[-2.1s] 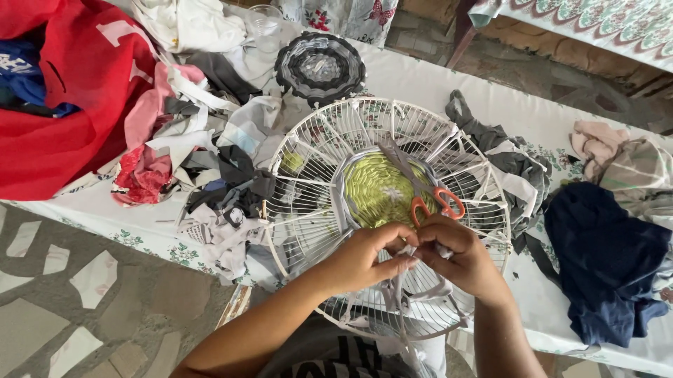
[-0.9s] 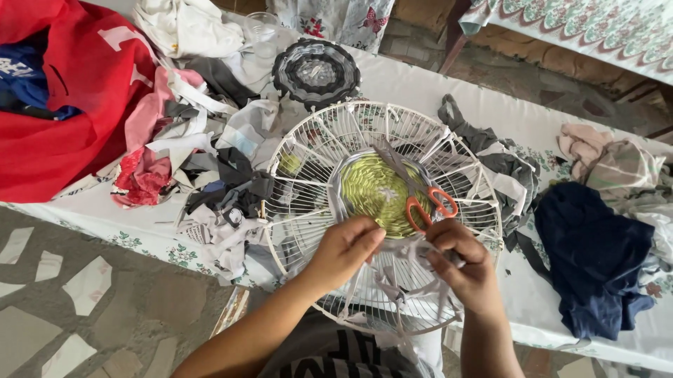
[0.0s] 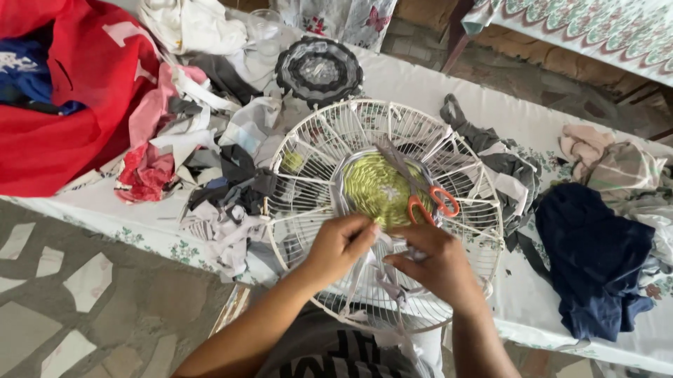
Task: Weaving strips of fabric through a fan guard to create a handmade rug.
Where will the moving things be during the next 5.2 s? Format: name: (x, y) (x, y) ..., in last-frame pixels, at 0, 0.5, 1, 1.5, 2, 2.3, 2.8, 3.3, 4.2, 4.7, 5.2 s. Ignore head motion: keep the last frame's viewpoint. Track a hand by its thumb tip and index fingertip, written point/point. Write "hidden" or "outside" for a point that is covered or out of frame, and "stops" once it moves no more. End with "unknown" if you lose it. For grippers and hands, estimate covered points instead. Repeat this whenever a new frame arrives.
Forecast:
pale lavender fabric strip: (387, 252) (399, 242) (391, 244) (393, 241) (392, 247) (393, 246) (395, 246) (397, 241) (443, 258) (423, 240) (426, 239)
left hand: (372, 229)/(370, 244) (384, 232)/(376, 244) (379, 229)/(373, 236) (383, 236)/(379, 246) (384, 231)/(378, 238) (393, 248)/(383, 242) (384, 236)/(388, 234) (363, 240)/(361, 237) (369, 262)/(371, 262) (388, 231)/(394, 221) (352, 247)/(362, 232)
right hand: (390, 261)/(396, 232) (405, 248)/(408, 234) (404, 248)/(401, 249) (395, 247)/(400, 242) (395, 254)/(399, 250) (399, 250)/(402, 244) (407, 250)/(410, 245) (426, 240)/(427, 237) (483, 229)/(477, 215) (416, 264)/(409, 219) (437, 240)/(430, 225)

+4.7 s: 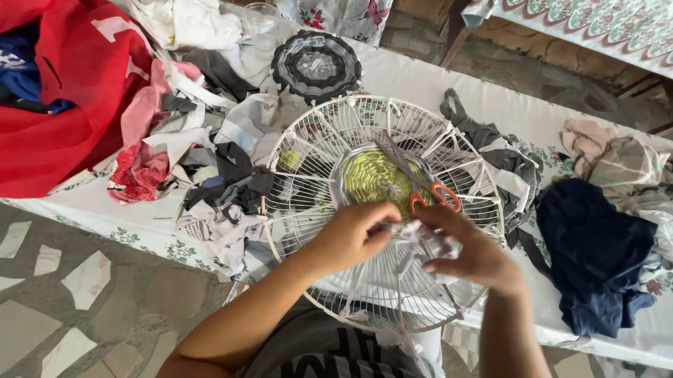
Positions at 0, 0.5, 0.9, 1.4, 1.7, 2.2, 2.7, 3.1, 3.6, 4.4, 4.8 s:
pale lavender fabric strip: (423, 240) (426, 239) (428, 240) (404, 227) (424, 232) (408, 241) (413, 261) (396, 237) (393, 238) (395, 287) (385, 290)
left hand: (387, 232)/(393, 222) (351, 247)/(361, 232) (396, 265)/(402, 230) (398, 230)/(408, 207) (421, 249)/(427, 211) (415, 243)/(422, 223) (411, 261)/(427, 229) (400, 230)/(414, 208) (410, 235)/(408, 224) (393, 302)/(390, 295) (370, 289)/(377, 285)
right hand: (416, 265)/(408, 220) (437, 241)/(430, 225) (440, 237)/(440, 225) (420, 270)/(423, 243) (425, 242)/(427, 218) (402, 286)/(405, 234) (431, 295)/(414, 262) (414, 258)/(417, 252) (434, 249)/(424, 241) (392, 279)/(370, 256) (387, 260)/(378, 257)

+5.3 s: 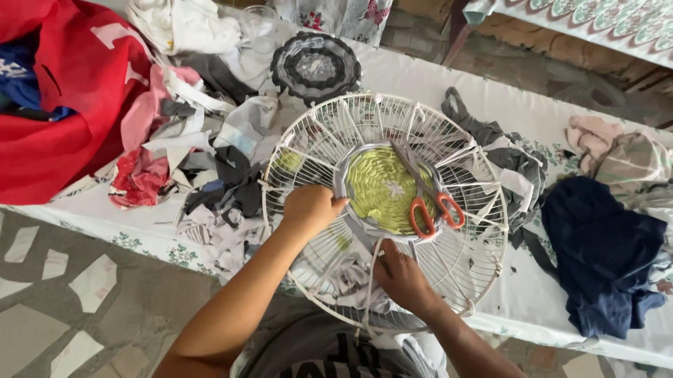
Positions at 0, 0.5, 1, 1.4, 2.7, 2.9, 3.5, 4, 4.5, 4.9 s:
orange-handled scissors: (423, 191) (423, 191) (423, 191) (423, 191) (415, 182) (421, 182) (402, 172) stops
pale lavender fabric strip: (361, 283) (361, 283) (440, 242) (476, 222) (392, 222) (385, 219) (382, 217) (416, 205) (409, 210) (416, 261)
left hand: (343, 204)/(325, 210) (342, 216)/(334, 215) (332, 208)/(325, 206) (364, 218)/(365, 201) (414, 218)/(412, 206) (408, 220)/(408, 197) (406, 221)/(406, 199) (430, 223)/(428, 203) (419, 215)/(422, 210) (414, 275)/(417, 267)
right hand: (379, 268)/(378, 257) (376, 264)/(379, 262) (483, 227)/(472, 215) (505, 199)/(494, 193) (421, 225)/(422, 186) (426, 225)/(428, 186) (413, 239)/(407, 225) (441, 240)/(431, 219) (434, 259)/(432, 250) (422, 285)/(419, 244)

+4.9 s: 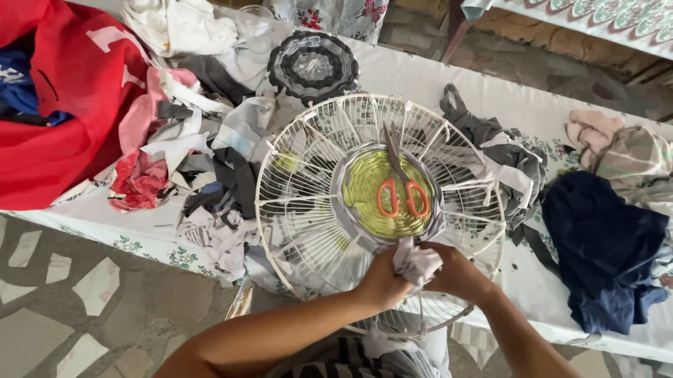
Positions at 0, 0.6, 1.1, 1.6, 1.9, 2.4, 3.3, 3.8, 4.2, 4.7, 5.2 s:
pale lavender fabric strip: (416, 262) (396, 272) (399, 273) (407, 258) (427, 252) (450, 244) (392, 258) (410, 256) (431, 268) (442, 240) (449, 258)
left hand: (415, 276)/(417, 269) (402, 292)/(398, 268) (391, 296)/(403, 264) (366, 247)/(365, 245) (370, 250)/(368, 242) (375, 260)/(375, 251) (357, 248)/(349, 238) (365, 244)/(371, 221) (428, 273)/(456, 238) (431, 241)/(442, 220) (414, 279)/(418, 276)
right hand: (423, 286)/(420, 245) (392, 294)/(391, 254) (400, 279)/(400, 263) (427, 252)/(418, 232) (442, 245)/(435, 239) (487, 233)/(467, 223) (407, 273)/(410, 265) (424, 261)/(409, 257) (439, 250)/(433, 226) (448, 261)/(449, 258) (427, 270)/(427, 241)

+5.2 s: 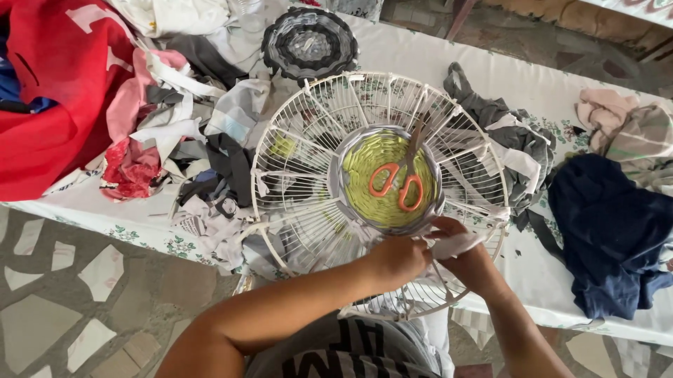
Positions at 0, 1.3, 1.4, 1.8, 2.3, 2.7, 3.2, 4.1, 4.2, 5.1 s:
pale lavender fabric strip: (450, 245) (441, 263) (446, 256) (439, 226) (429, 229) (424, 237) (441, 231) (438, 234) (438, 228) (435, 193)
left hand: (414, 265)/(417, 263) (386, 256)/(394, 250) (388, 254)/(392, 252) (392, 259)/(387, 254) (395, 259)/(388, 255) (398, 247)/(389, 251) (391, 304)/(375, 296) (419, 241)/(419, 224) (429, 230)/(426, 223) (442, 220)/(439, 209)
right hand: (427, 256)/(428, 227) (448, 248)/(435, 245) (456, 245)/(456, 235) (466, 233)/(456, 198) (432, 262)/(435, 257) (424, 255)/(415, 237) (448, 234)/(439, 226) (458, 213)/(458, 198) (446, 219)/(449, 200) (455, 228)/(456, 198)

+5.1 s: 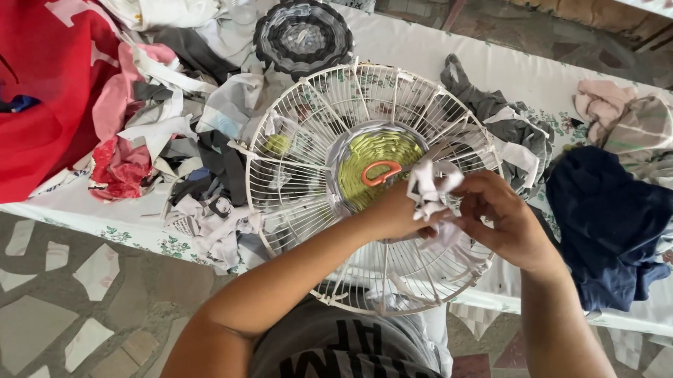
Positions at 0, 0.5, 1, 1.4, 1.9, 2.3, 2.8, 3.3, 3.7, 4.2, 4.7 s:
pale lavender fabric strip: (433, 190) (458, 227) (443, 201) (417, 260) (406, 267) (395, 269) (447, 221) (425, 233) (420, 218) (414, 211) (382, 194)
left hand: (441, 217)/(438, 206) (458, 230)/(480, 188) (459, 205)/(449, 235) (399, 260)/(405, 258) (401, 278)/(399, 259) (391, 285)/(393, 260) (352, 255)/(365, 230) (325, 201)/(332, 206) (393, 232)/(418, 182) (416, 220)/(423, 201) (389, 194)/(390, 178)
right hand: (454, 226)/(455, 195) (475, 233)/(459, 206) (437, 264)/(439, 251) (416, 280)/(403, 243) (395, 283)/(392, 256) (394, 268)/(394, 257) (461, 213)/(456, 197) (429, 240)/(423, 235) (416, 228)/(415, 209) (444, 227)/(439, 210) (420, 226)/(428, 214)

